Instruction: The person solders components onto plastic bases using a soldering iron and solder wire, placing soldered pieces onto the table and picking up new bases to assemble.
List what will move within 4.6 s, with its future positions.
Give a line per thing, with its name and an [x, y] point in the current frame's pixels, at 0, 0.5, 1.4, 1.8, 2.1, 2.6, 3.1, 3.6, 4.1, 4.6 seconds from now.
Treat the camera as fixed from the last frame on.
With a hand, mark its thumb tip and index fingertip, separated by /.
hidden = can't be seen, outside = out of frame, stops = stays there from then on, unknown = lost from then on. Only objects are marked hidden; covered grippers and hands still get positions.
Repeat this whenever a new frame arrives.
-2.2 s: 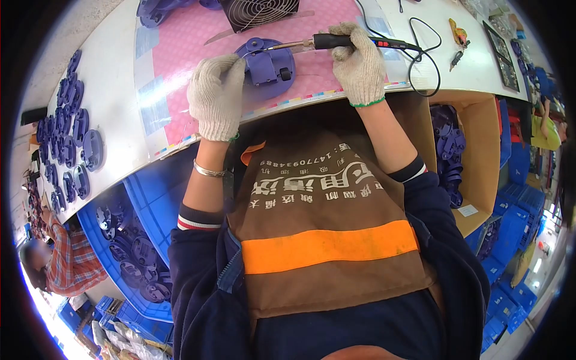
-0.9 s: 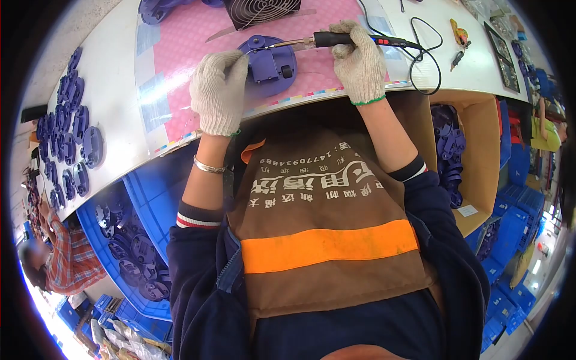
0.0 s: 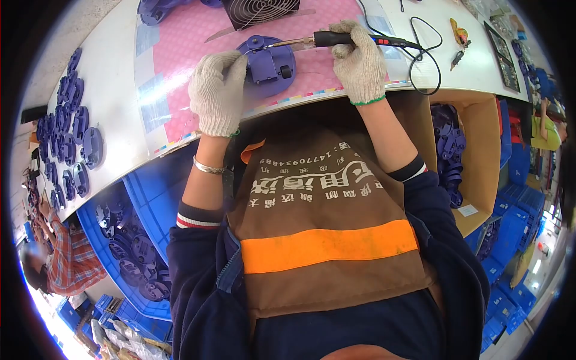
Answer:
black soldering iron: [341, 39] [344, 41] [330, 57] stops
thin silver solder wire: [249, 50] [241, 52] [237, 79] [239, 80] [241, 79] [244, 80] stops
left hand: [242, 60]/[237, 56] [234, 61]/[230, 57] [224, 87]/[221, 80] [227, 87]/[223, 79] [229, 86]/[225, 78] [233, 86]/[228, 78] [234, 87]/[230, 78] stops
right hand: [353, 32]/[343, 26] [356, 34]/[346, 27] [339, 47]/[324, 43] [337, 48]/[324, 43] [342, 42]/[324, 40] [339, 45]/[322, 42] [332, 54]/[323, 43] [336, 48]/[323, 44] [337, 47]/[324, 42] [342, 47]/[327, 42]

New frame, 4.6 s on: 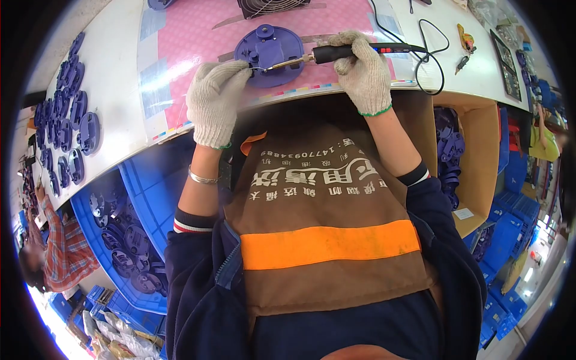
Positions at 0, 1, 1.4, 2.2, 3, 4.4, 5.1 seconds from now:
black soldering iron: [341, 52] [342, 53] [343, 53] [382, 47] [383, 50] [395, 42] [401, 47]
thin silver solder wire: [256, 68] [257, 69] [257, 69] [232, 112] stops
round purple plastic base: [269, 56] [269, 56] [269, 56] [269, 56] [140, 79] hidden hidden
left hand: [245, 74]/[243, 65] [246, 76]/[243, 66] [246, 76]/[243, 65] [234, 83]/[210, 57] [165, 91]/[112, 79] [116, 220]/[107, 209] [102, 143]/[93, 127]
right hand: [355, 42]/[340, 36] [347, 49]/[339, 39] [360, 45]/[341, 37] [399, 41]/[388, 32] [406, 45]/[396, 38] [408, 38]/[403, 34] [407, 44]/[403, 36]

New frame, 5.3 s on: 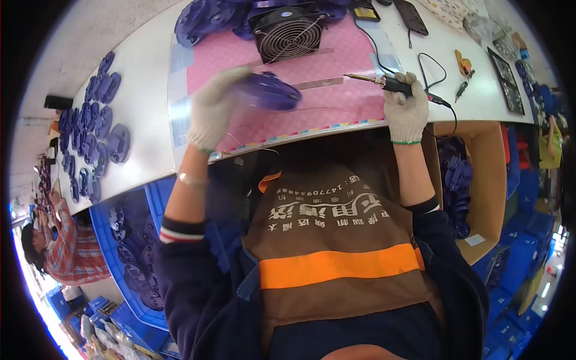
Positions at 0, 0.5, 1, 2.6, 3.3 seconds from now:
thin silver solder wire: [248, 147] [248, 147] hidden hidden [201, 251]
round purple plastic base: [266, 92] [278, 101] [301, 96] stops
left hand: [230, 94]/[243, 73] [258, 103]/[262, 70] [306, 112]/[289, 82] outside [140, 190]/[142, 184]

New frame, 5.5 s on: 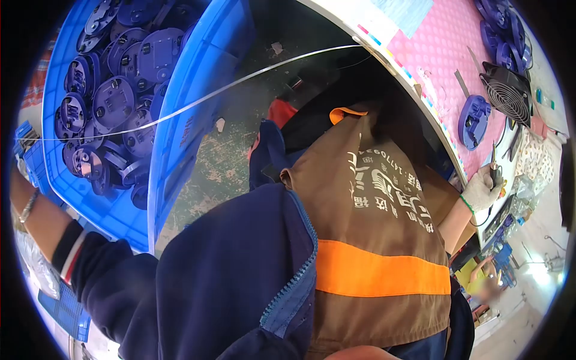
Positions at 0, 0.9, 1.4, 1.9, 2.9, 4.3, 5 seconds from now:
thin silver solder wire: hidden [463, 106] [485, 118] [491, 117] [493, 122] stops

